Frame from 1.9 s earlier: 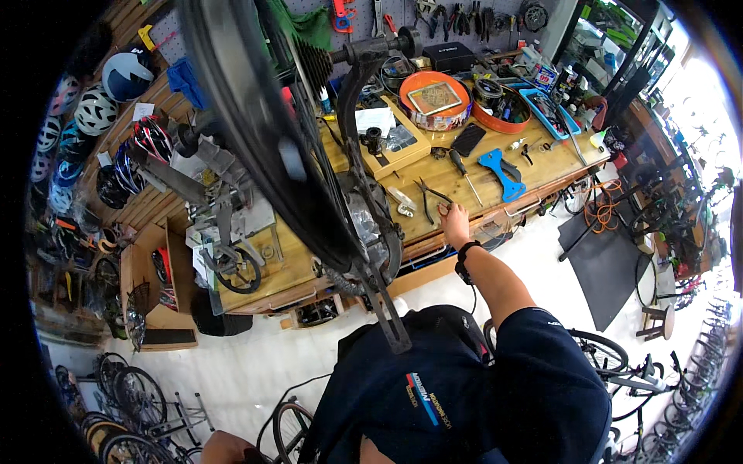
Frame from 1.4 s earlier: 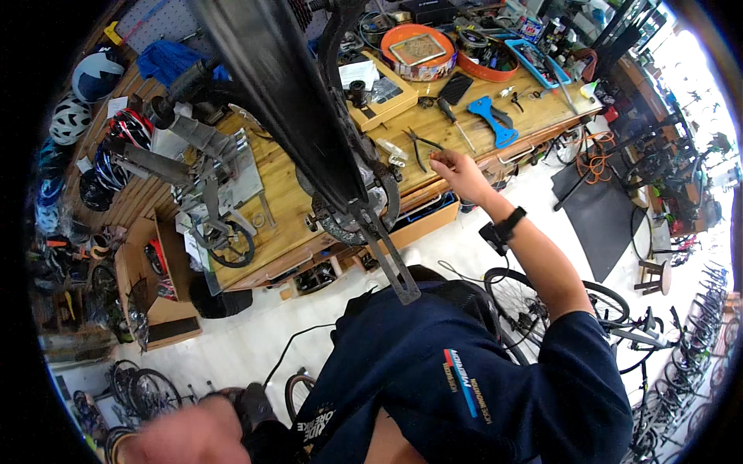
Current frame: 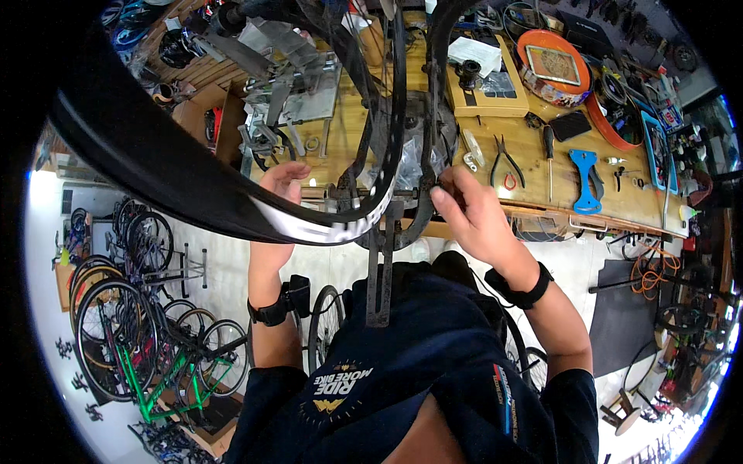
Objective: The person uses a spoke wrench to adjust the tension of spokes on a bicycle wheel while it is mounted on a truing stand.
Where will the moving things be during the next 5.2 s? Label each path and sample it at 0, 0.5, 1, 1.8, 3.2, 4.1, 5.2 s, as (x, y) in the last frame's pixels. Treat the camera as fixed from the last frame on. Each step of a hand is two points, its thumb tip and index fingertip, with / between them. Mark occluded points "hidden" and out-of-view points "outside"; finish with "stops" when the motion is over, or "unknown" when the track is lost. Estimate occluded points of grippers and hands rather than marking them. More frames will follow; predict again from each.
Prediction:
left hand: (297, 181)/(301, 165) (297, 185)/(304, 165) (207, 91)/(207, 70) (232, 1)/(247, 11) (222, 1)/(239, 2) (220, 1)/(244, 4) outside
right hand: (435, 194)/(445, 189) (431, 183)/(439, 196) (519, 111)/(517, 128) outside outside outside outside

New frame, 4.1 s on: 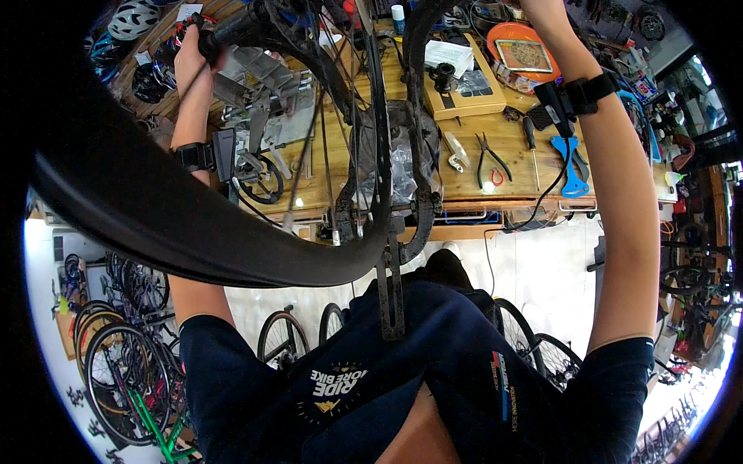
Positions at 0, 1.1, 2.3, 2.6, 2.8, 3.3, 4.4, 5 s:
black bicycle wheel with white lettering: (238, 151) (238, 151) (238, 151) (228, 140) (231, 145) (232, 138) (232, 138) (427, 92)
left hand: (190, 31)/(215, 32) (197, 23)/(218, 23) (176, 44)/(183, 33) (142, 167)/(163, 59) (251, 295)/(291, 126) (194, 106)/(226, 101) (274, 146)/(294, 137) (341, 174)/(363, 146)

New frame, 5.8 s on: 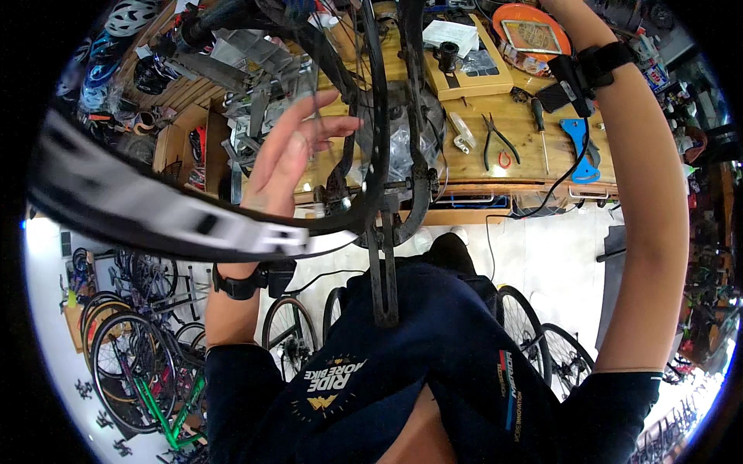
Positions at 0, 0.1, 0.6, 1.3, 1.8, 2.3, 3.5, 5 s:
black bicycle wheel with white lettering: (238, 139) (243, 140) (235, 151) (239, 141) (228, 140) (236, 133) (239, 156) (250, 204)
left hand: (297, 126)/(329, 96) (270, 130)/(328, 92) unknown
right hand: outside outside outside outside outside outside outside (509, 163)/(518, 154)

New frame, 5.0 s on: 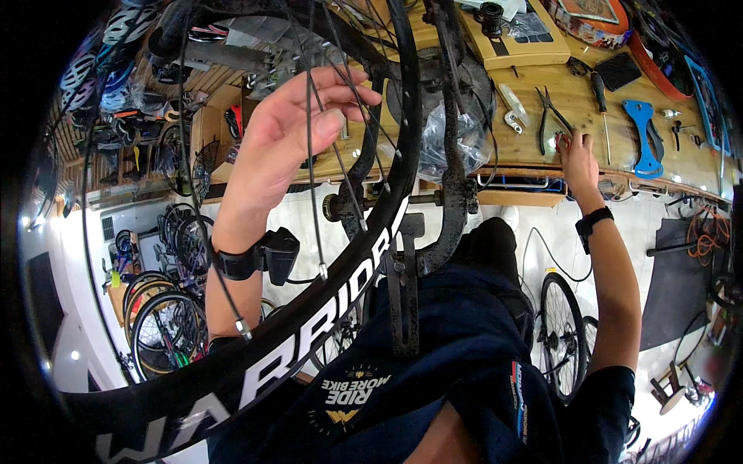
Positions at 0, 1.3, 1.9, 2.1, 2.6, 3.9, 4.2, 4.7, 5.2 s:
black bicycle wheel with white lettering: (255, 220) (249, 220) (210, 209) (196, 215) (193, 214) (199, 216) (211, 188) (220, 169) (179, 188)
red spoke wrench: (562, 140) (570, 140) (420, 173) (399, 178) (367, 168) (368, 165) (386, 109) (446, 92) (386, 158)
left hand: (339, 117)/(362, 75) (303, 117)/(347, 81) (324, 126)/(355, 84) (321, 123)/(351, 86) (320, 117)/(351, 83) (313, 121)/(358, 83) (339, 115)/(362, 74) (364, 102)/(375, 66) (242, 113)/(328, 85)
right hand: (565, 145)/(575, 135) (566, 147)/(572, 141) (426, 205)/(414, 157) (405, 206)/(382, 161) (358, 198)/(341, 170) (340, 200)/(373, 181) (359, 131)/(395, 126) (423, 103)/(441, 105) (378, 150)/(375, 136)

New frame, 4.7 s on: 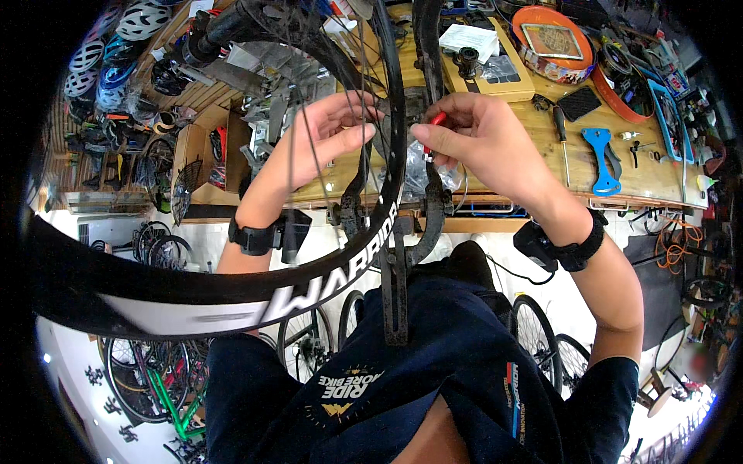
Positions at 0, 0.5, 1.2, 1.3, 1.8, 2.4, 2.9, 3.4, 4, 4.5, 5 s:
black bicycle wheel with white lettering: (238, 174) (220, 175) (284, 142) (360, 121) (361, 114) (246, 181) (270, 216) (268, 221) (270, 211) (268, 211) (256, 213)
red spoke wrench: (434, 124) (393, 166) (445, 147) (445, 152) (453, 155) (458, 162) (460, 159) (450, 156) (453, 152) (449, 150) (386, 167)
left hand: (366, 131)/(373, 102) (304, 121)/(345, 114) (357, 126)/(368, 108) (361, 123)/(371, 104) (355, 125)/(364, 106) (284, 109)/(339, 117) (354, 139)/(362, 112) (352, 145)/(363, 115) (348, 147)/(360, 115) (349, 148)/(360, 115) (330, 145)/(351, 120)
right hand: (414, 133)/(425, 135) (388, 161)/(380, 154) (446, 139)/(433, 133) (448, 138)/(436, 133) (449, 143)/(441, 137) (453, 161)/(444, 153) (455, 160)/(447, 149) (445, 156)/(437, 148) (448, 153)/(439, 144) (442, 153)/(435, 143) (374, 186)/(380, 174)

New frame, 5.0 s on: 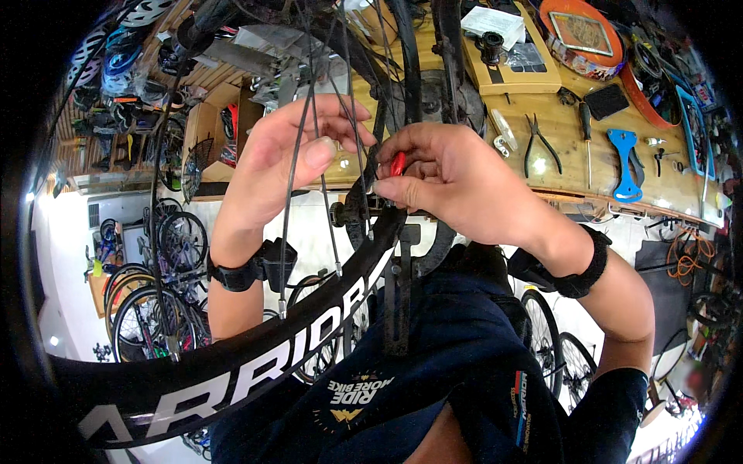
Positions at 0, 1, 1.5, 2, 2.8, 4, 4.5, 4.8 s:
black bicycle wheel with white lettering: (250, 220) (224, 208) (230, 201) (238, 189) (231, 199) (214, 192) (226, 175) (233, 170)
red spoke wrench: (397, 166) (372, 176) (366, 189) (395, 134) (392, 182) (359, 204) (378, 180) (396, 140)
left hand: (329, 148)/(360, 111) (316, 134)/(359, 111) (305, 132)/(350, 106) (374, 129)/(384, 97) (351, 142)/(370, 107) (314, 111)/(361, 112) (349, 117)/(374, 103) (373, 110)/(387, 89)
right hand: (382, 188)/(390, 172) (378, 189)/(361, 173) (368, 196)/(348, 199) (395, 145)/(395, 140) (392, 192)/(382, 171) (351, 218)/(344, 214) (366, 197)/(369, 183) (388, 159)/(385, 145)

